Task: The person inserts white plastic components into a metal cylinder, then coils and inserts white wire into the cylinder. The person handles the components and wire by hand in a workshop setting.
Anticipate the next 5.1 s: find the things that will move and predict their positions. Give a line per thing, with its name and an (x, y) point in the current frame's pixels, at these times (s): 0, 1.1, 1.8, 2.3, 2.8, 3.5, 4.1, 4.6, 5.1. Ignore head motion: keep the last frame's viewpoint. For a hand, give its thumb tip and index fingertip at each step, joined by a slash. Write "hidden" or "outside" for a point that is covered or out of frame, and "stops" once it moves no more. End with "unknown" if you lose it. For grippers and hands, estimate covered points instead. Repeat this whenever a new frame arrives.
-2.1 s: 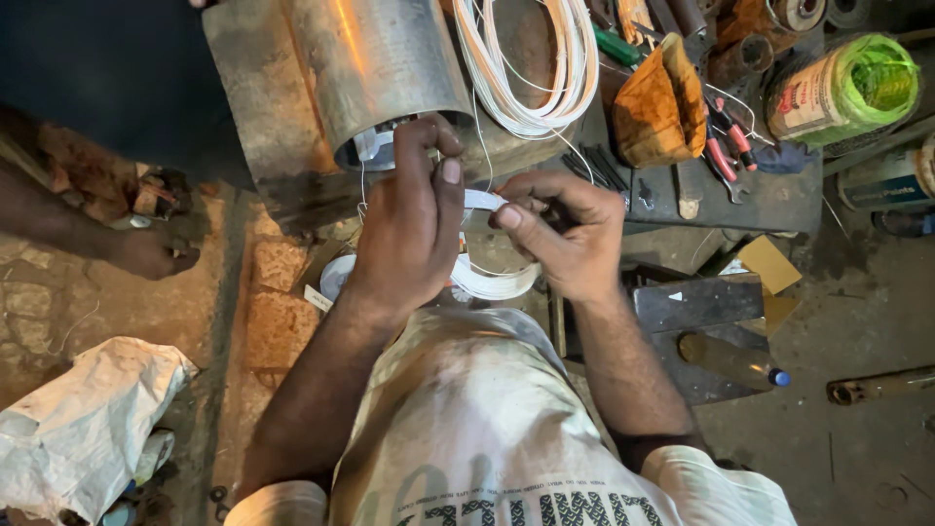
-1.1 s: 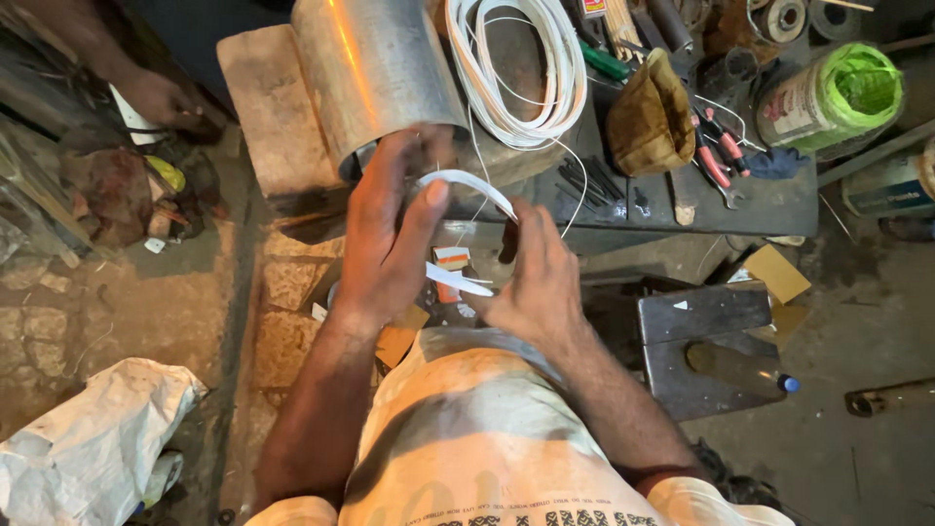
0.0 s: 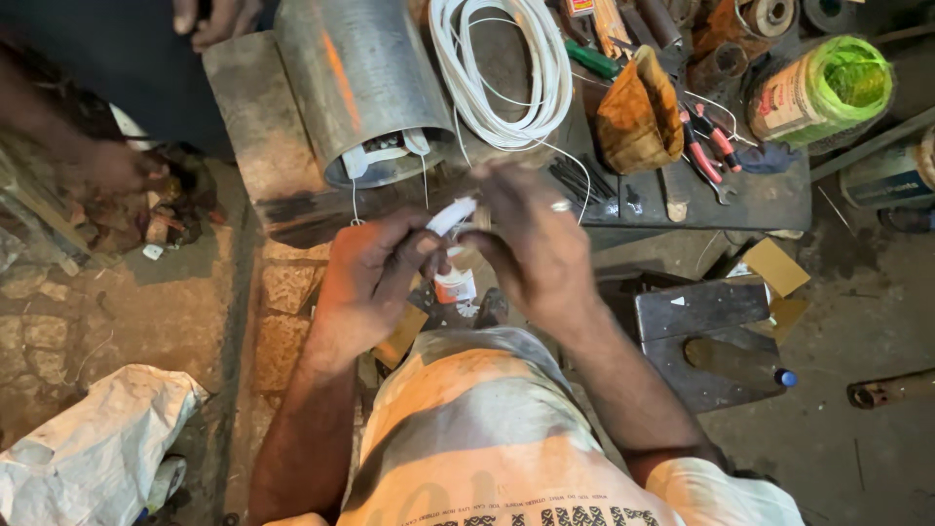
small white wire coil: (465, 234) (463, 243) (459, 265) (459, 262) (463, 257) (470, 255) (473, 260) (473, 264) (486, 248)
left hand: (427, 240)/(439, 244) (409, 255)/(409, 234) (412, 268)/(413, 251) (416, 265)/(418, 243) (459, 243)/(455, 221) (435, 245)/(428, 222) (434, 259)/(437, 238) (430, 263)/(431, 239) (458, 239)/(456, 219)
right hand: (473, 241)/(495, 177) (663, 81)/(658, 97) (600, 78)/(629, 85) (626, 60)/(649, 67) (471, 203)/(464, 204) (589, 157)/(576, 162) (610, 78)/(639, 78) (592, 81)/(623, 67) (558, 110)/(546, 141)

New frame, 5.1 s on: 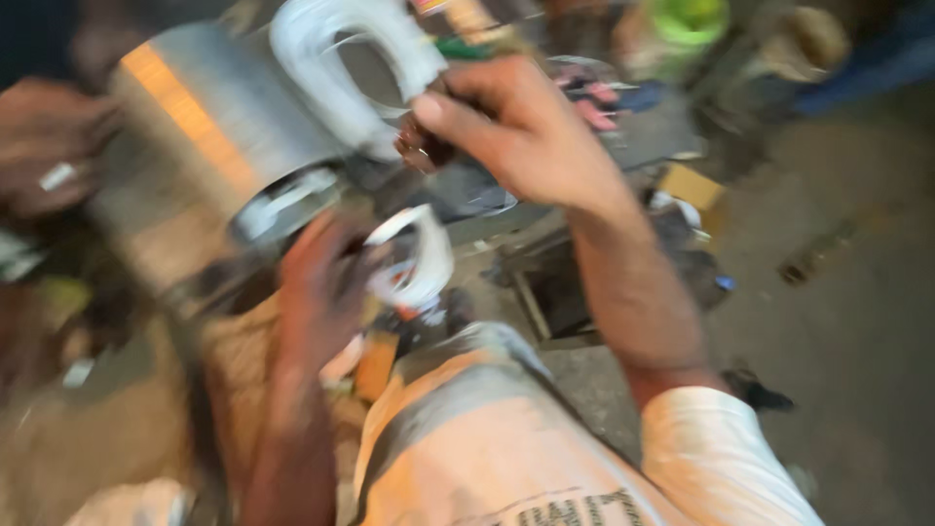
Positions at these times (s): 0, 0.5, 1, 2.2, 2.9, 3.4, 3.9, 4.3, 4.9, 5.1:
small white wire coil: (409, 256) (399, 260) (382, 276) (362, 280) (378, 298) (362, 282) (369, 284) (392, 298) (383, 287) (385, 283)
left hand: (379, 256)/(369, 238) (362, 253)/(349, 241) (340, 264)/(326, 260) (317, 244)/(302, 259) (354, 246)/(338, 257) (323, 216)/(321, 222) (362, 235)/(349, 235) (382, 250)/(361, 242) (354, 262)/(342, 250) (355, 274)/(327, 267)
right hand: (419, 104)/(421, 136) (388, 199)/(372, 179) (393, 248)/(376, 225) (413, 296)/(424, 264) (400, 274)/(389, 280) (417, 313)/(403, 299) (452, 322)/(442, 279) (401, 251)/(385, 222) (380, 244)/(368, 232) (383, 239)/(378, 230)

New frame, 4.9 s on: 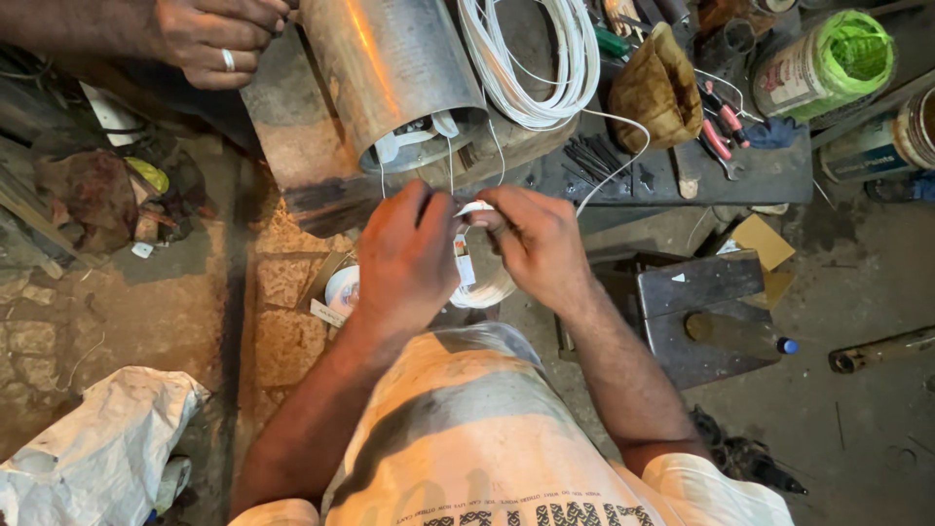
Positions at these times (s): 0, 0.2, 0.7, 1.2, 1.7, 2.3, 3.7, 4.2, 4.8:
small white wire coil: (478, 254) (480, 251) (470, 259) (495, 270) (480, 265) (464, 256) (470, 259) (467, 253) (481, 256)
left hand: (458, 222)/(453, 208) (454, 234)/(430, 220) (454, 271)/(456, 256) (481, 307)/(484, 280) (450, 299)/(415, 236) (433, 258)/(422, 244) (447, 258)/(440, 239) (444, 252)/(442, 229) (452, 232)/(447, 211)
right hand: (486, 212)/(478, 196) (490, 208)/(488, 198) (484, 224)/(480, 215) (503, 203)/(498, 202) (491, 218)/(484, 214) (471, 232)/(470, 206) (481, 259)/(468, 229) (481, 239)/(466, 214) (483, 220)/(478, 193)

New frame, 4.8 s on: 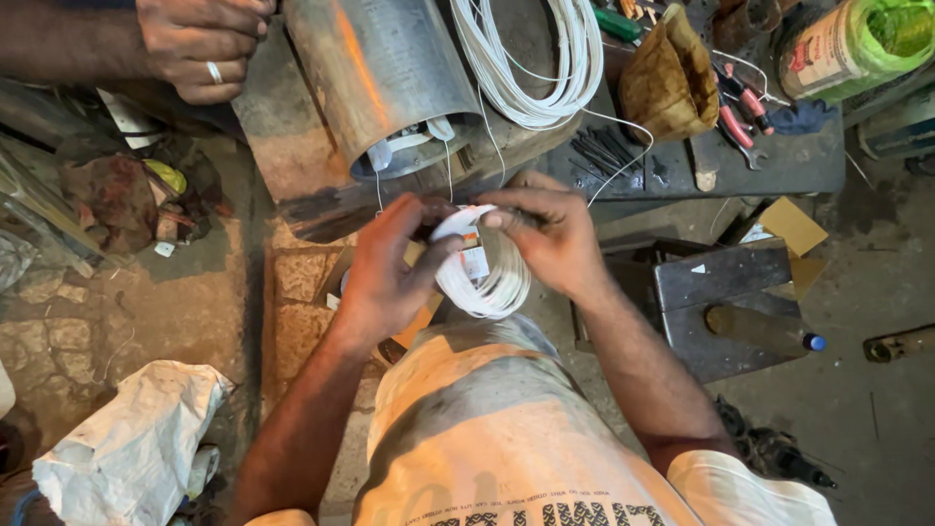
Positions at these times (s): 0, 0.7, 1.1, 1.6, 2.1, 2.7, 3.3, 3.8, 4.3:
small white wire coil: (481, 262) (465, 250) (461, 235) (448, 235) (438, 218) (440, 216) (434, 217) stops
left hand: (450, 239)/(444, 217) (431, 221)/(422, 213) (419, 207)/(407, 200) (402, 191)/(362, 196) (388, 172)/(313, 185) (398, 189)/(325, 187) (390, 184)/(307, 185) (387, 181)/(323, 190) (378, 182)/(301, 187)
right hand: (482, 224)/(476, 197) (471, 190)/(462, 199) (466, 175)/(456, 169) (476, 186)/(471, 151) (465, 171)/(452, 154) (469, 165)/(456, 150) (465, 173)/(450, 155) (465, 159)/(463, 151) (492, 200)/(463, 162)

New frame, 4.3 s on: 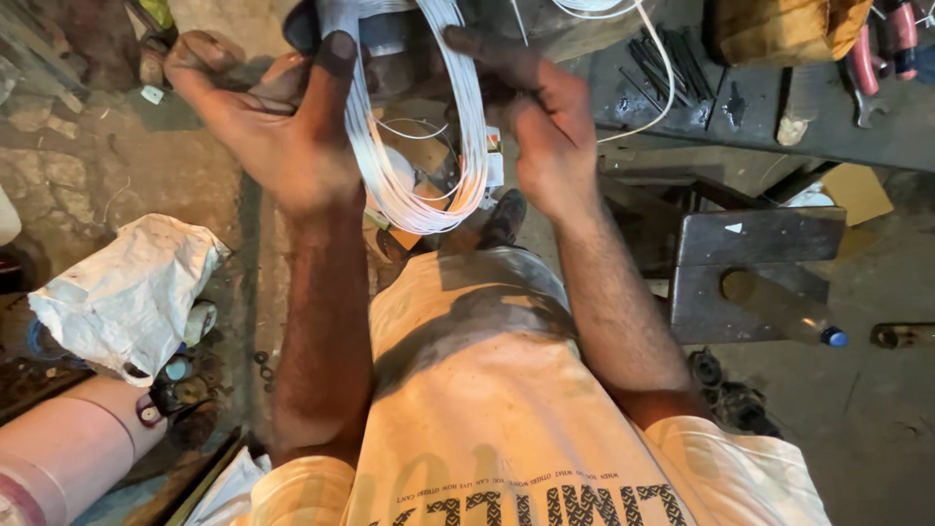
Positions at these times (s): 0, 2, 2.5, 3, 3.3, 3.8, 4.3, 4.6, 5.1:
small white wire coil: (415, 110) hidden (477, 141) (414, 148) (425, 132) (432, 109) (439, 89) (431, 87) (431, 86)

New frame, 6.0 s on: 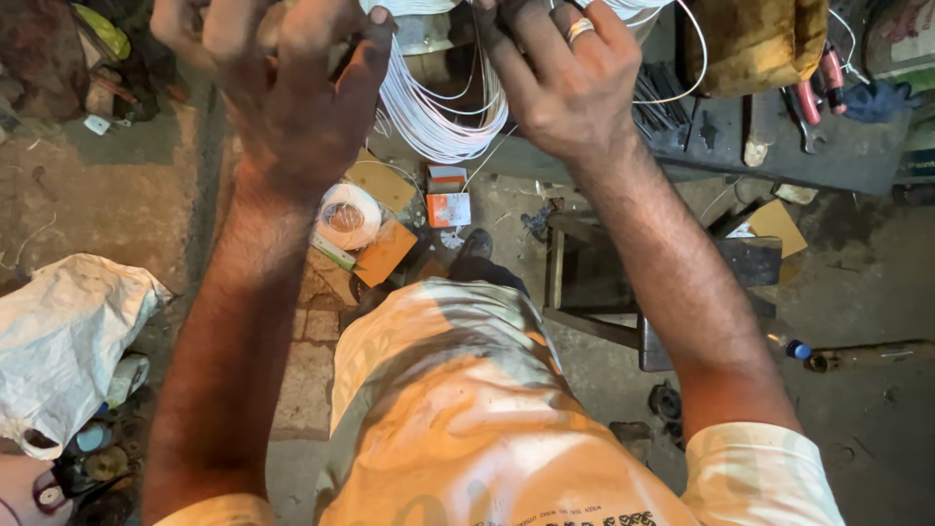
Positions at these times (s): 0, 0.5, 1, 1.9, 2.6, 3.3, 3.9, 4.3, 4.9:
small white wire coil: (443, 76) (438, 65) (441, 70) (437, 53) (434, 55) (430, 43) (426, 55) (423, 32) (426, 59)
left hand: (344, 46)/(345, 6) (352, 43)/(358, 12) (366, 71)/(350, 20) (379, 61)/(359, 9) (350, 48)/(348, 15) (349, 42)/(362, 22) (239, 8)/outside (346, 13)/outside (356, 13)/outside
right hand: (514, 55)/(493, 12) (519, 61)/(501, 35) (525, 72)/(503, 31) (505, 70)/(497, 44) (505, 64)/(492, 21) (502, 61)/(479, 13) (429, 215)/(450, 177) (412, 104)/(395, 38) (388, 205)/(407, 174)

